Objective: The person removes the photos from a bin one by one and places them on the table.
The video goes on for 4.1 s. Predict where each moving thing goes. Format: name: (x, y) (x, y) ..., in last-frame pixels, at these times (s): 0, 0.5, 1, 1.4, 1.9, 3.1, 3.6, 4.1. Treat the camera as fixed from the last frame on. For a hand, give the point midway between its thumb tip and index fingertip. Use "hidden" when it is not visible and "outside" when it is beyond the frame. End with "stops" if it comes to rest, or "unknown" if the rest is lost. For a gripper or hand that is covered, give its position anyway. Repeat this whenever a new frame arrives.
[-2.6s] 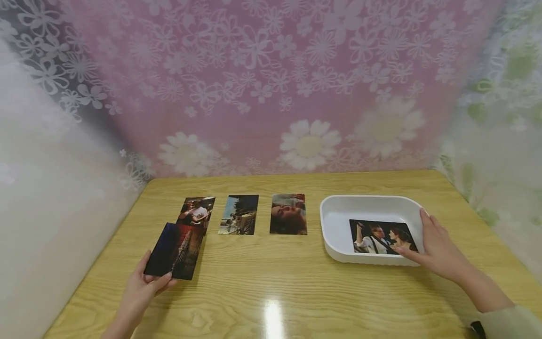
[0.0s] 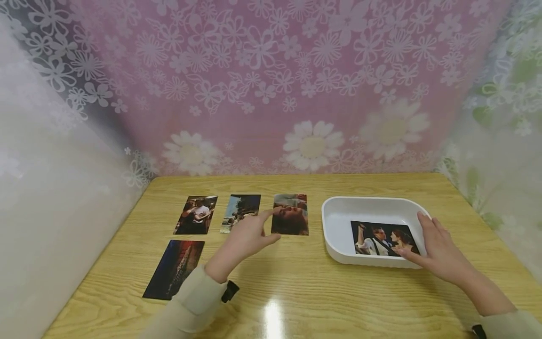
left hand: (284, 224) (343, 220) (375, 228) (375, 230) (372, 232) (371, 230) (376, 230) (375, 220)

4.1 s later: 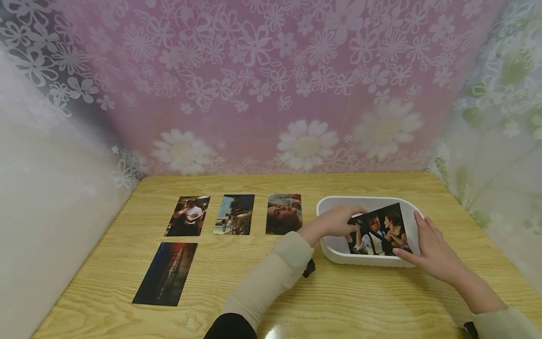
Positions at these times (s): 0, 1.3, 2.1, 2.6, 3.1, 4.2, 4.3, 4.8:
photo of a dancing couple: (378, 232) (295, 224) (223, 268) (222, 273) stops
left hand: (370, 220) (287, 230) (221, 274) (219, 283) (230, 273) (362, 222) (367, 223) (369, 224)

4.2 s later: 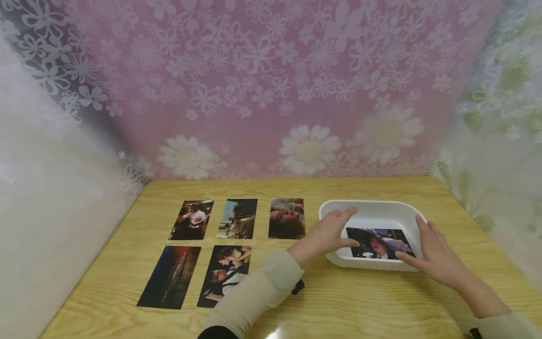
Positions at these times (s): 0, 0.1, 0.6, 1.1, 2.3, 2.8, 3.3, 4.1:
photo of a woman in a purple hat: (379, 243) (379, 243) (379, 243) (380, 244) (381, 241) (382, 240) (341, 220) (278, 275)
left hand: (364, 225) (368, 226) (371, 227) (367, 236) (372, 238) (370, 230) (333, 214) (281, 270)

